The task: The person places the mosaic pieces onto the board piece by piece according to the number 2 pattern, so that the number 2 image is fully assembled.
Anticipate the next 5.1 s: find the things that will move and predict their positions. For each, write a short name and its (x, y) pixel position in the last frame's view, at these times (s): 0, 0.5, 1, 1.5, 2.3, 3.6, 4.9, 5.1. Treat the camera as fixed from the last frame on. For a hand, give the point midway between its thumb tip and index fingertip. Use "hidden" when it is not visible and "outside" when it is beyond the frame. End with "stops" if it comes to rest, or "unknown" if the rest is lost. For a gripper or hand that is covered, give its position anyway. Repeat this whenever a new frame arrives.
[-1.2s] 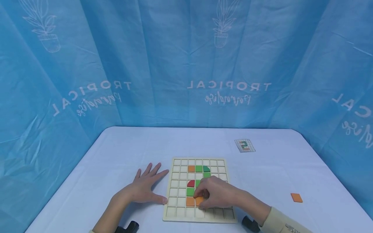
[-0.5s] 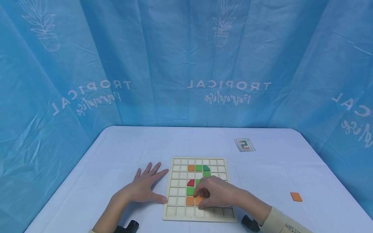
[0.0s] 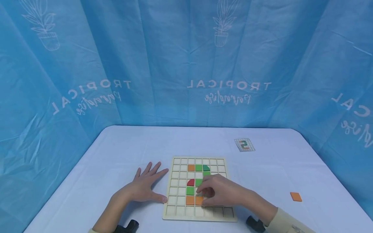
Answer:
orange square mosaic tile: (296, 196) (296, 196) (296, 196) hidden hidden (295, 194) (265, 186) (259, 185)
right hand: (194, 199) (208, 196) (225, 190) (246, 188) (276, 185) (286, 193) (257, 186) (252, 185)

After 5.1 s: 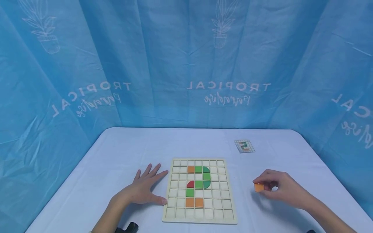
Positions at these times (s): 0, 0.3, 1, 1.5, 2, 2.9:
orange square mosaic tile: (259, 187) (252, 188) (232, 191) (222, 193) (215, 195) (209, 202)
right hand: (251, 187) (244, 187) (225, 191) (215, 193) (208, 196) (201, 203)

